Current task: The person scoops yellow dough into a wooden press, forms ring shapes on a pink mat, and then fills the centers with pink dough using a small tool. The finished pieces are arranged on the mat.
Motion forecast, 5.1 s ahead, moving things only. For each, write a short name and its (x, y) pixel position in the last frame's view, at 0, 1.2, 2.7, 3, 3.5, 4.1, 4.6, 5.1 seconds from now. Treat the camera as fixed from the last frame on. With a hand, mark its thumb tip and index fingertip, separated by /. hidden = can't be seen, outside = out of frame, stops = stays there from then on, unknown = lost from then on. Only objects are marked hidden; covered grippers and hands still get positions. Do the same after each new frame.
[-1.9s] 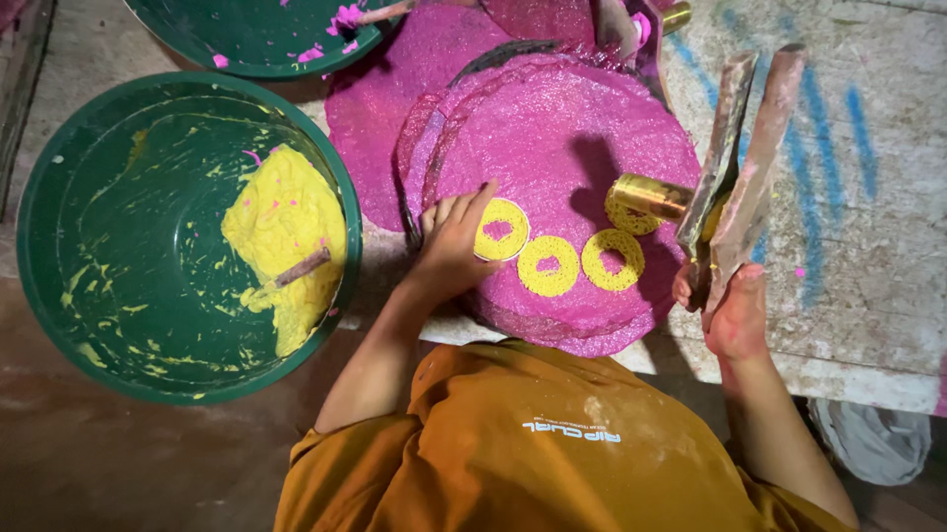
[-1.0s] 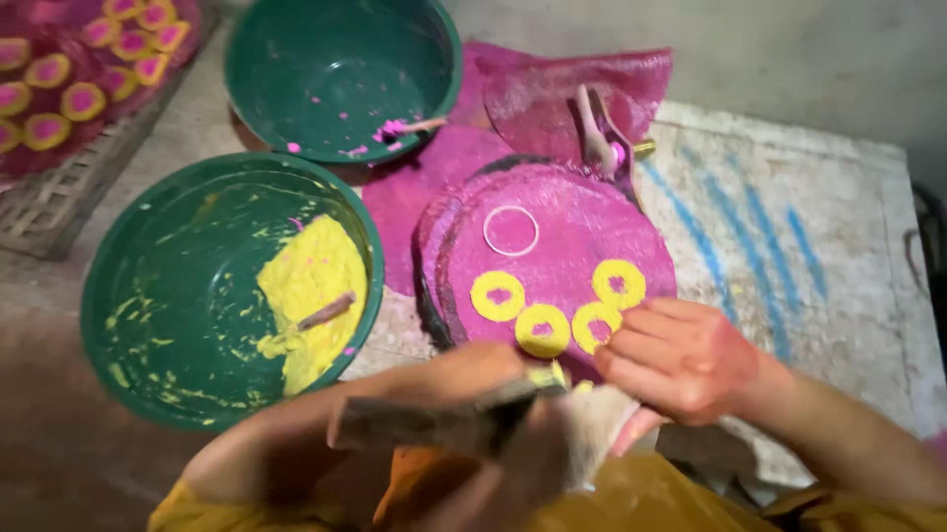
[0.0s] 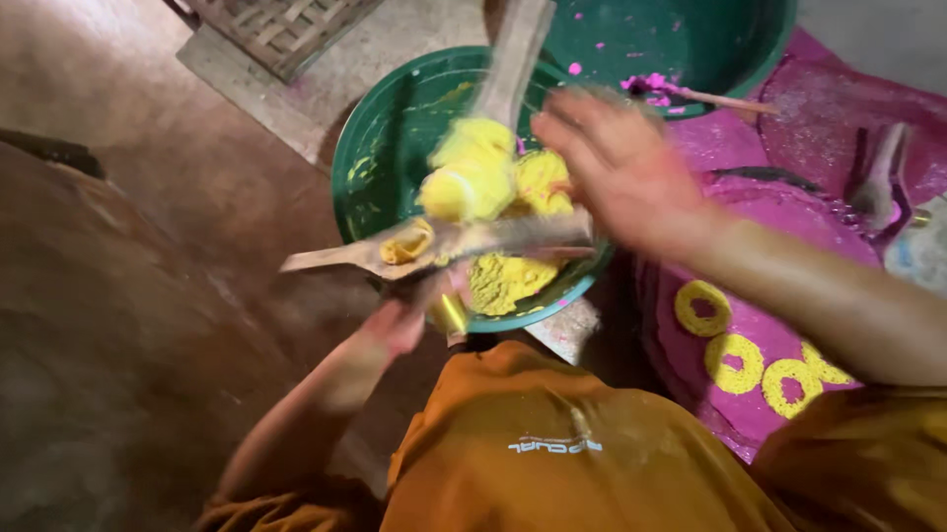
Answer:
wooden press base with brass barrel: (414, 248) (392, 254) (405, 181) (428, 174) (460, 193) (457, 206) (410, 187) (423, 164)
wooden press plunger: (485, 133) (397, 161) (407, 64) (412, 52) (503, 103) (512, 136) (434, 84) (440, 57)
wooden spatula with yellow dough: hidden (540, 291) (473, 185) (504, 147) (531, 188) (506, 196) (484, 165) (489, 179)
left hand: (458, 283)/(461, 253) (424, 228)/(382, 191) (438, 156)/(397, 115) (456, 161)/(429, 116) (473, 185)/(454, 134) (484, 224)/(487, 171) (450, 174)/(436, 129) (454, 154)/(428, 113)
right hand: (561, 196)/(549, 149) (587, 287)/(572, 286) (511, 224)/(487, 168) (544, 187)/(529, 152) (554, 199)/(542, 191) (568, 211)/(556, 199) (570, 214)/(536, 163) (527, 216)/(514, 186)

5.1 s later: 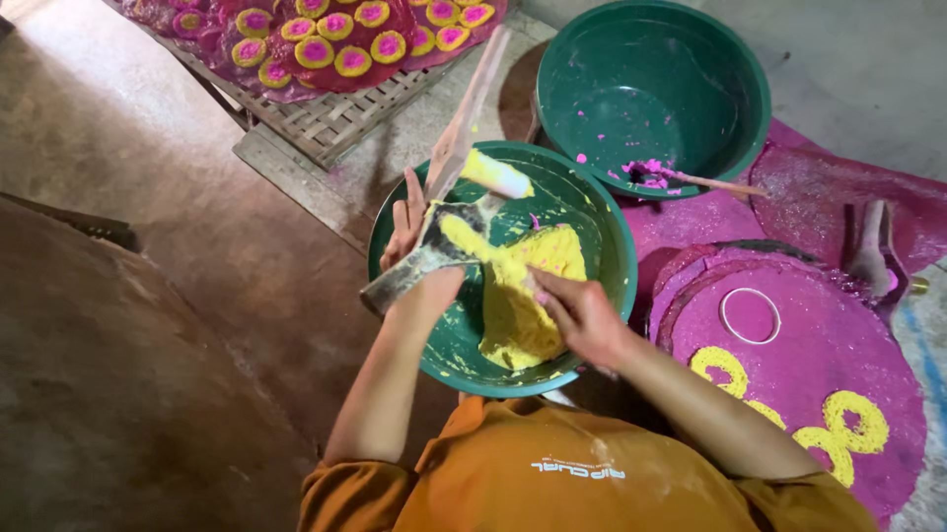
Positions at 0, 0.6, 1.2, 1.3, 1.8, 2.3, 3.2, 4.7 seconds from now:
wooden press base with brass barrel: (441, 248) (401, 279) (416, 246) (433, 247) (327, 250) (601, 367) (815, 400) (720, 430)
wooden press plunger: (456, 155) (483, 202) (452, 151) (462, 148) (322, 149) (789, 329) (936, 499) (815, 439)
wooden spatula with yellow dough: (503, 262) (564, 184) (544, 217) (539, 233) (523, 284) (594, 286) stops
left hand: (469, 238)/(445, 203) (428, 316)/(441, 288) (461, 274)/(462, 237) (477, 276)/(479, 238) (383, 271)/(375, 250) (631, 416)/(661, 365) (731, 350)/(772, 311) (737, 303)/(814, 279)
right hand: (541, 295)/(528, 266) (626, 202)/(585, 168) (561, 231)/(553, 206) (552, 232)/(546, 215) (585, 303)/(554, 271) (819, 331)/(825, 233) outside/(818, 487) (872, 488)/(774, 479)

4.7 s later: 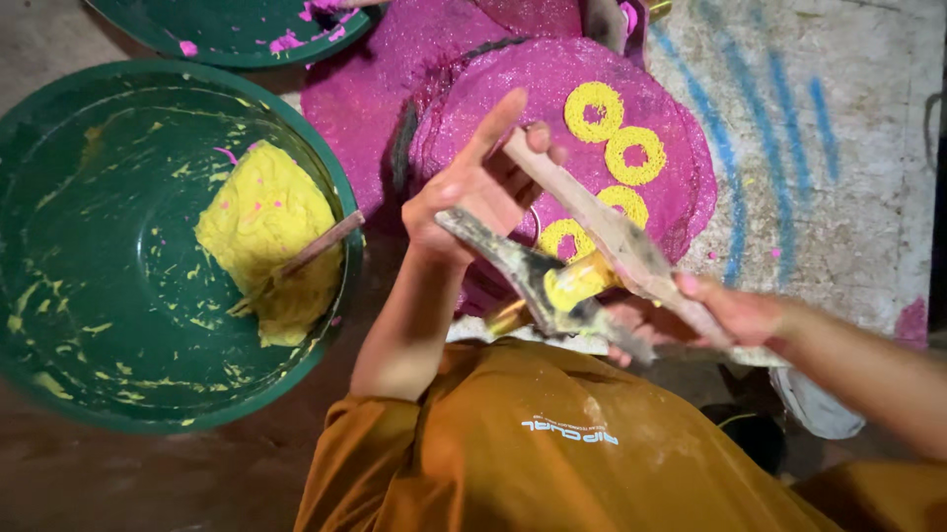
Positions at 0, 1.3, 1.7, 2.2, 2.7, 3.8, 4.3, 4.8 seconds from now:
wooden press base with brass barrel: (542, 288) (494, 191) (518, 229) (681, 208) (680, 214) (511, 198) (497, 183) (480, 197)
wooden press plunger: (621, 244) (547, 178) (575, 207) (788, 204) (778, 220) (560, 160) (539, 155) (515, 167)
thin white ring mold: (521, 226) (521, 226) (521, 226) (494, 239) (483, 194) stops
round pink mesh mat: (562, 170) (562, 170) (562, 170) (562, 170) (569, 173) (578, 181) stops
left hand: (452, 196)/(517, 107) (400, 79)/(417, 85) (420, 131)/(470, 122) (506, 271)/(487, 174) (425, 169)/(414, 100) (370, 85)/(425, 85) (401, 101)/(418, 105) (370, 89)/(400, 105)
right hand: (674, 276)/(607, 295) (594, 214)/(585, 210) (643, 234)/(626, 273) (815, 281)/(694, 268) (808, 295)/(692, 264) (615, 173)/(582, 219) (581, 178)/(594, 205) (558, 188)/(561, 228)

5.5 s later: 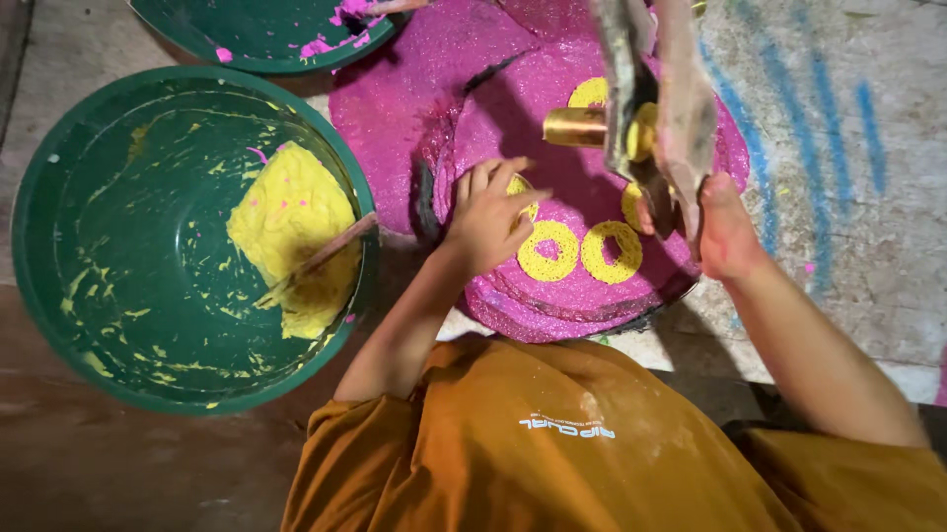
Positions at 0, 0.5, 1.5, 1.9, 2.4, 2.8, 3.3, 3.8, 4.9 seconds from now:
wooden press base with brass barrel: (618, 126) (705, 176) (647, 209) (598, 187) (598, 165) (636, 167) (660, 142) (757, 165) (761, 249)
wooden press plunger: (684, 118) (776, 181) (693, 186) (635, 164) (632, 145) (668, 147) (703, 129) (803, 166) (793, 209)
thin white ring mold: (512, 199) (531, 212) (589, 198) (606, 194) (606, 194) (606, 194) (606, 194) (607, 189) (522, 111)
left hand: (524, 219)/(543, 194) (527, 247)/(505, 153) (558, 65)/(618, 86) (502, 72)/(535, 105) (506, 49)/(535, 84) (542, 72)/(569, 96) (594, 123)/(599, 121) (588, 219)/(598, 171) (699, 298)/(729, 187)
right hand: (715, 166)/(653, 173) (798, 250)/(718, 222) (739, 212)/(702, 260) (678, 183)/(675, 228) (668, 174)/(668, 189) (707, 170)/(721, 187) (742, 164)/(736, 194) (818, 230)/(749, 227) (780, 282)/(741, 329)

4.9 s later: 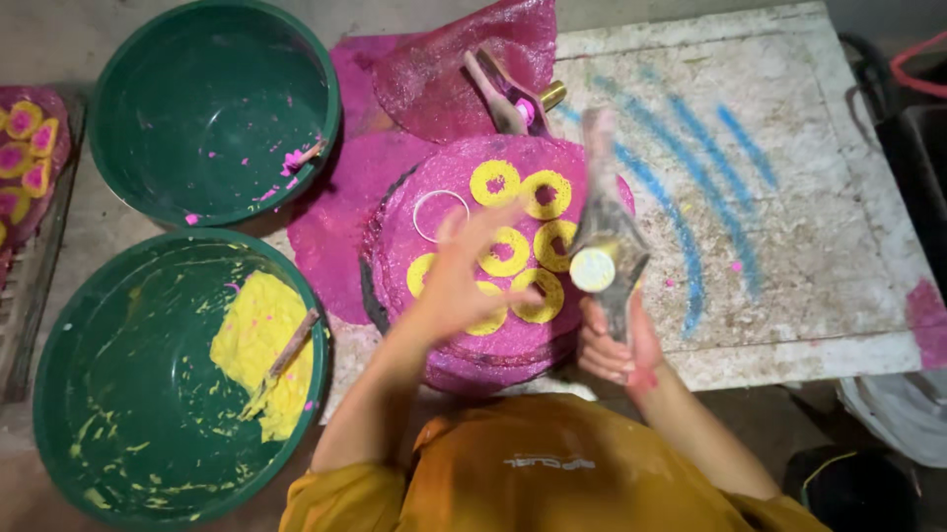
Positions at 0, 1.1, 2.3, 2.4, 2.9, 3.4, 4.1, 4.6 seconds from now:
wooden press base with brass barrel: (604, 254) outside (162, 445) (159, 447) (136, 460) outside outside (64, 524)
wooden press plunger: (614, 214) outside (209, 354) (206, 356) (175, 365) outside outside (2, 455)
wooden spatula with yellow dough: (283, 362) (283, 362) (283, 362) (283, 362) hidden hidden hidden (255, 323)
left hand: (535, 305)/(520, 210) outside (194, 479)/(199, 457) (193, 482)/(195, 452) (177, 488)/(176, 466) outside outside (64, 486)/(7, 497)
right hand: (636, 278)/(607, 328) outside (109, 427)/(59, 486) (95, 416)/(47, 487) (110, 392)/(52, 489) (222, 310)/(177, 287) (230, 372)/(191, 354) (222, 337)/(210, 347)

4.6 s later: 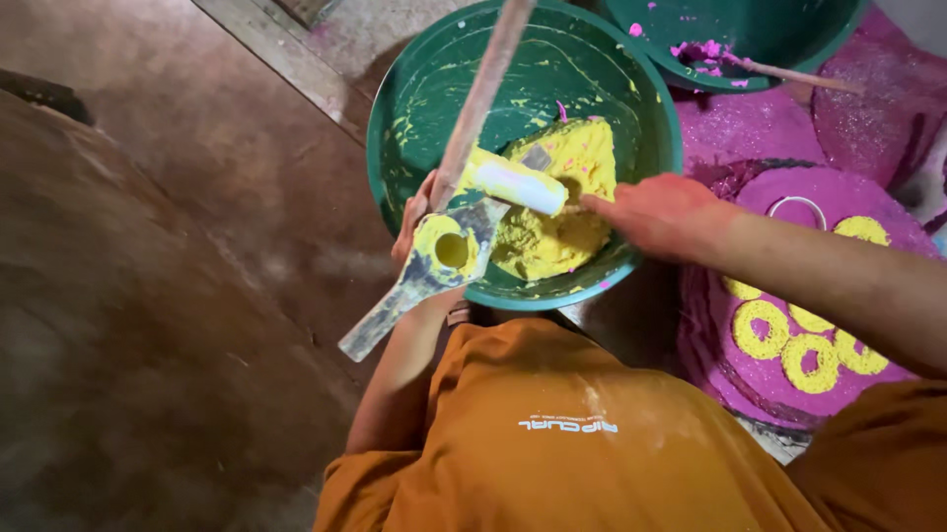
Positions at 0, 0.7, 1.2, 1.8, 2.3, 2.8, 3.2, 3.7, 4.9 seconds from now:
wooden press base with brass barrel: (448, 251) (452, 239) (455, 234) (484, 183) (510, 211) (503, 218) (473, 203) (470, 211) (434, 167)
wooden press plunger: (466, 155) (459, 143) (466, 138) (555, 72) (582, 148) (581, 138) (563, 114) (569, 113) (491, 21)
wooden spatula with yellow dough: (577, 199) (558, 253) (553, 241) (558, 178) (563, 182) (569, 186) (574, 189) (556, 189) (501, 161)
left hand: (467, 221)/(441, 192) (472, 212)/(435, 181) (483, 212)/(441, 168) (541, 171)/(518, 115) (560, 205)/(559, 144) (535, 196)/(545, 142) (527, 192)/(524, 128) (524, 180)/(528, 120) (497, 136)/(463, 72)
right hand: (632, 218)/(591, 206) (604, 268)/(584, 257) (573, 260)/(555, 243) (634, 239)/(611, 194) (626, 247)/(592, 209) (611, 260)/(583, 215) (706, 222)/(641, 189) (672, 241)/(626, 190) (559, 221)/(546, 175)

